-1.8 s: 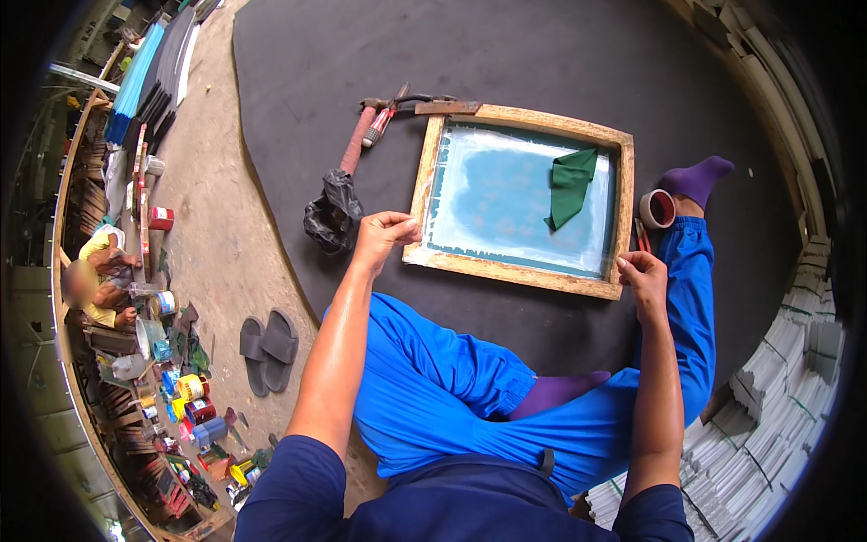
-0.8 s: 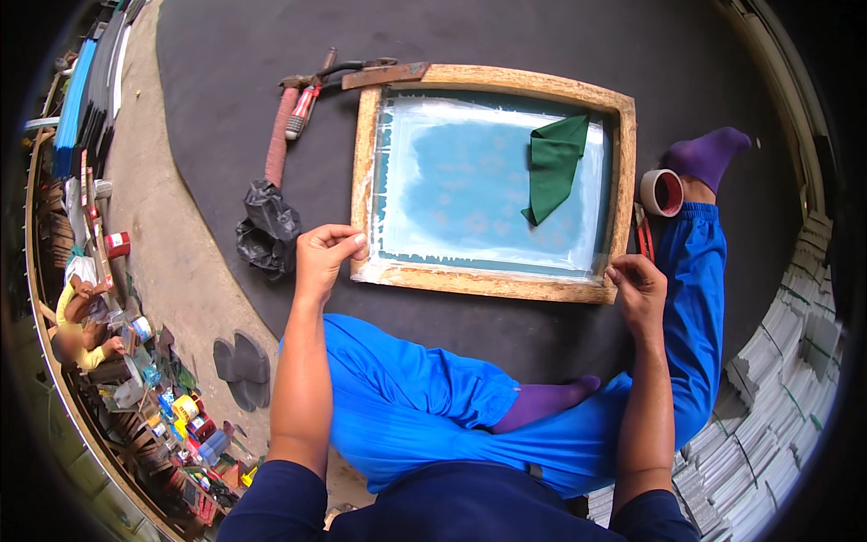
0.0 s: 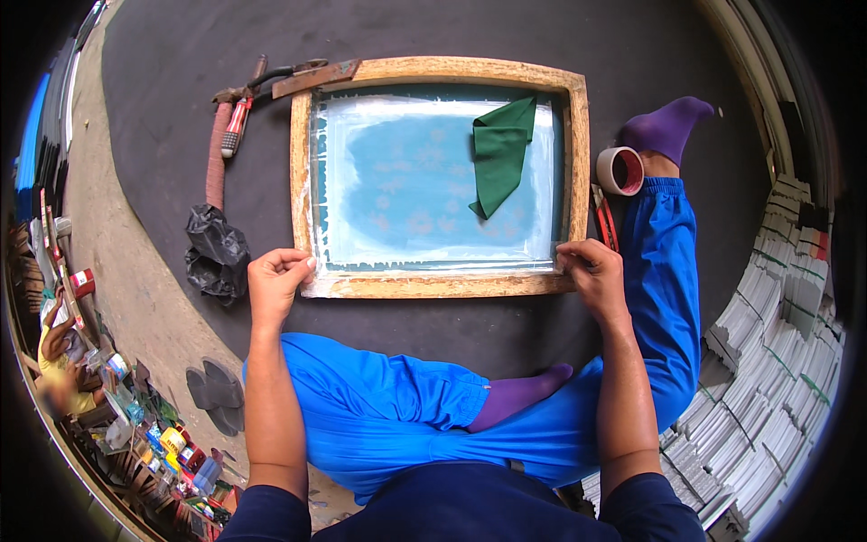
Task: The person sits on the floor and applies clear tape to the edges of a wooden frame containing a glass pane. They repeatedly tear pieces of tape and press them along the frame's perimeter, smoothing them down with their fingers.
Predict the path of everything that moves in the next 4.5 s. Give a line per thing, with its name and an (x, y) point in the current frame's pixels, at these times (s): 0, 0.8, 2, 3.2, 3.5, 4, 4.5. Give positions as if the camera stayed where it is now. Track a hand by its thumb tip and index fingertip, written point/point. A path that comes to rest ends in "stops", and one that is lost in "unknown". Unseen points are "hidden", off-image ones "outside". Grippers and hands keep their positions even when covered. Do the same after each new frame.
strip of clear tape: (433, 267) (436, 267) (437, 271) (413, 284) (376, 297) (328, 334) (359, 318)
left hand: (311, 260)/(307, 254) (312, 258)/(306, 252) (327, 268)/(324, 260) (342, 290)/(343, 282) (328, 368)/(338, 374) (166, 533)/outside (112, 421)/(104, 430)
right hand: (566, 258)/(563, 247) (567, 256)/(564, 246) (563, 260)/(561, 254) (478, 270)/(479, 227) (396, 287)/(373, 216) (426, 284)/(428, 267) (511, 278)/(512, 264)

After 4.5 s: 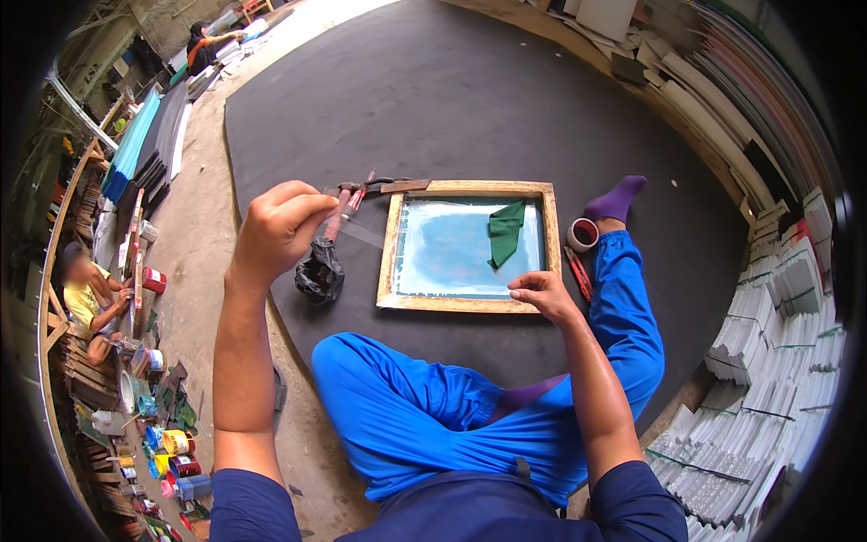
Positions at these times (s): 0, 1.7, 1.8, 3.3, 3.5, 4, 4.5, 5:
strip of clear tape: (427, 255) (471, 298) (471, 298) (468, 307) stops
left hand: (325, 209)/(328, 202) (391, 296)/(393, 292) (391, 297)/(393, 292) (392, 304)/(396, 299) stops
right hand: (510, 293)/(512, 290) (553, 296)/(553, 290) (553, 296)/(552, 291) (555, 310)/(551, 306) stops

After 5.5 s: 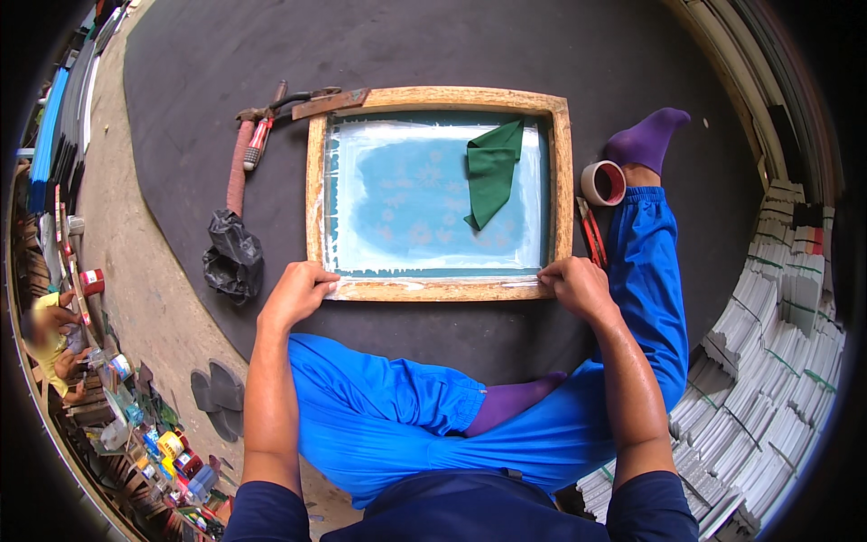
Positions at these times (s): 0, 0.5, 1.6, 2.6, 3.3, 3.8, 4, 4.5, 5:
left hand: (333, 287)/(337, 274) (333, 284)/(337, 272) (361, 291)/(355, 270) (348, 279)/(349, 269) (338, 277)/(346, 268) (337, 293)/(340, 266) (363, 279)/(354, 244) (450, 267)/(412, 216) (436, 285)/(429, 256)
right hand: (548, 278)/(544, 275) (549, 277)/(545, 273) (539, 291)/(536, 253) (551, 277)/(544, 262) (552, 278)/(544, 266) (550, 291)/(551, 269) (528, 279)/(532, 251) (457, 272)/(469, 218) (458, 284)/(461, 249)

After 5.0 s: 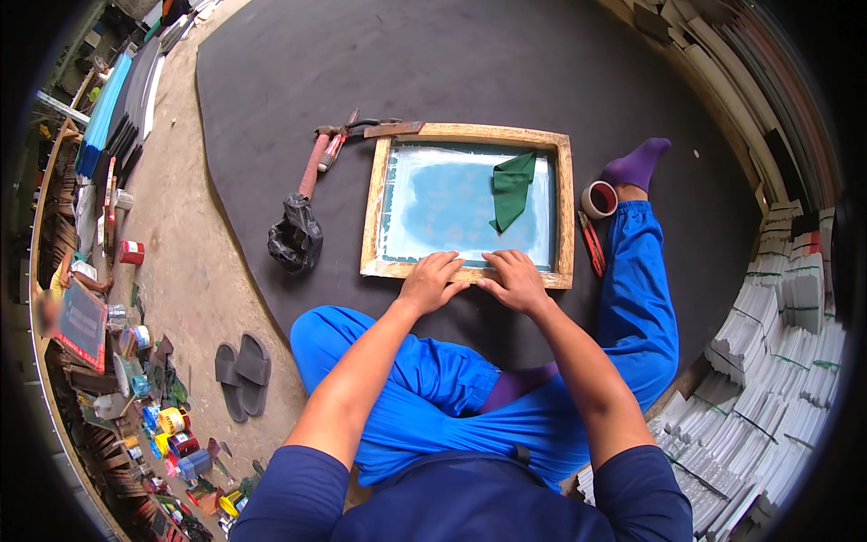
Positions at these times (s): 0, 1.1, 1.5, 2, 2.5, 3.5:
strip of clear tape: (469, 272) (467, 272) (467, 273) (473, 274) (478, 277) (440, 277)
left hand: (463, 283)/(459, 258) (441, 277)/(439, 262) (441, 277)/(440, 261) (475, 306)/(489, 280) (479, 309)/(493, 283) (402, 242)/(382, 218)
right hand: (481, 282)/(485, 254) (505, 300)/(493, 280) (511, 301)/(503, 281) (513, 299)/(510, 281) (514, 297)/(506, 285) (396, 194)/(396, 176)

